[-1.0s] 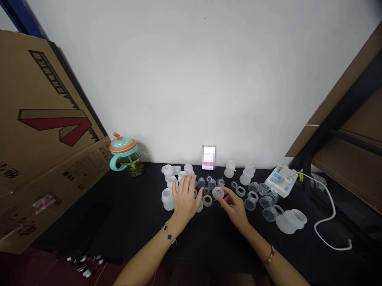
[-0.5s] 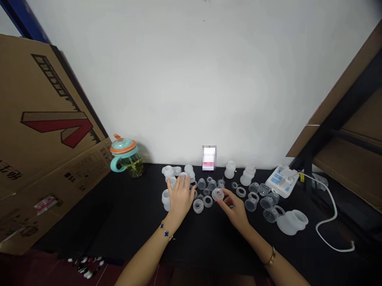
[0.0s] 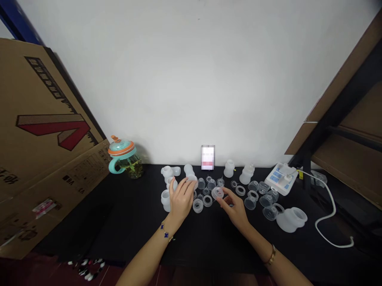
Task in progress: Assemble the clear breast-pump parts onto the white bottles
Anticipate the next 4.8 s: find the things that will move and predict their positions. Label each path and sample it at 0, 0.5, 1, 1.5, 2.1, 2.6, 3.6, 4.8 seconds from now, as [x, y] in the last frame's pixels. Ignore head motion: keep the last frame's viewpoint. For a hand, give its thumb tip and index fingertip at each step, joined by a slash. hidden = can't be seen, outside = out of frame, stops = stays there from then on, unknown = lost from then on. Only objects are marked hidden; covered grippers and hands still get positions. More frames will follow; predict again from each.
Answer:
clear nipple with screw collar: [217, 193] [220, 189] [220, 191] [219, 190] [221, 189] [219, 192] [223, 187] [225, 185]
frosted white bottle: [190, 183] [206, 193] [210, 192] [206, 193] [208, 193] stops
frosted white bottle: [189, 171] [189, 171] [189, 171] [189, 171] [188, 173] [184, 176] stops
left hand: [190, 187]/[197, 183] [197, 191]/[201, 188] [212, 202]/[205, 181] [212, 199]/[207, 187] [213, 199]/[209, 187] [213, 199]/[209, 187] [211, 196]/[208, 185] [211, 196]/[211, 190]
right hand: [218, 197]/[218, 189] [225, 187]/[217, 187] [223, 188]/[212, 190] [221, 191]/[216, 189] [221, 195]/[222, 184] [219, 200]/[219, 186] [227, 186]/[222, 188] [225, 189]/[223, 185]

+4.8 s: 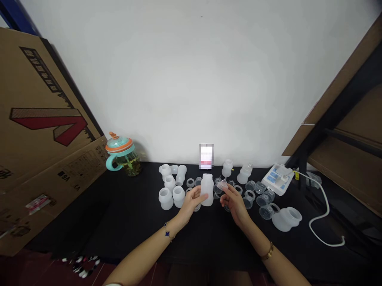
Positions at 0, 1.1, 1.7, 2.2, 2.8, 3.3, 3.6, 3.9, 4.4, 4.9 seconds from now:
frosted white bottle: [207, 190] [213, 200] stops
left hand: [209, 195]/[209, 188] [216, 204]/[215, 200] stops

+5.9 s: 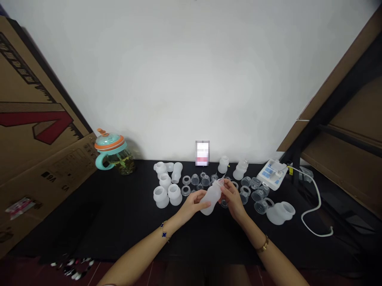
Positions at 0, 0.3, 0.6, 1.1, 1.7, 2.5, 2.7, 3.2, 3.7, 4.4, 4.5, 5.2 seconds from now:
right hand: [220, 186]/[219, 183] [227, 181]/[218, 178] [226, 182]/[219, 178] [225, 181]/[220, 181] [225, 182]/[224, 185] [222, 184]/[217, 180] [222, 185]/[217, 180] [222, 185]/[219, 181] [220, 187]/[221, 184] [223, 182]/[217, 181] stops

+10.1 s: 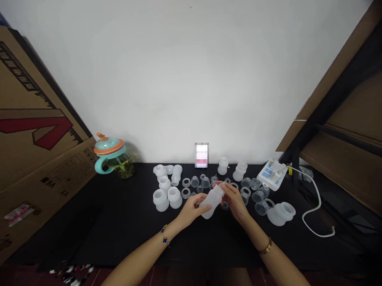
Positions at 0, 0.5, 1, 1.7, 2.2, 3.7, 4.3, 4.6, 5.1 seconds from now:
clear nipple with screw collar: [220, 189] [222, 191] [221, 191] [220, 191] [220, 191] [224, 197] stops
left hand: [213, 207]/[213, 201] [209, 203]/[216, 204] [211, 206]/[215, 203] [213, 206]/[213, 202] [213, 206]/[214, 202] [215, 212]/[217, 208] stops
right hand: [222, 185]/[215, 183] [223, 185]/[214, 184] [222, 185]/[214, 185] [221, 184]/[213, 184] [220, 184]/[214, 186] [223, 183]/[214, 196] stops

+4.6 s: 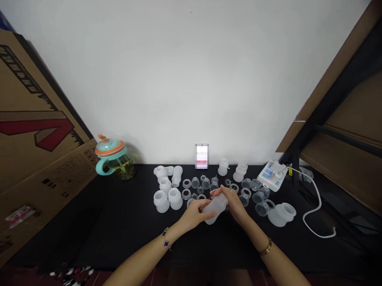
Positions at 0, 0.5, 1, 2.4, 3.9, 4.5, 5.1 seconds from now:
clear nipple with screw collar: [224, 198] [224, 198] [223, 198] [221, 191] [220, 189] [220, 188] [213, 179]
frosted white bottle: [214, 210] [214, 210] [214, 209] [213, 205] [212, 204] [212, 202] [208, 195]
left hand: [217, 213]/[218, 208] [217, 214]/[217, 209] [216, 214]/[217, 208] [216, 209]/[216, 202] [215, 209]/[216, 200] [215, 207]/[214, 198] [208, 199]/[205, 184]
right hand: [222, 184]/[215, 196] [222, 184]/[215, 196] [222, 184]/[214, 195] [224, 184]/[215, 186] [217, 189]/[212, 188] [217, 189]/[212, 186] [211, 196]/[207, 186]

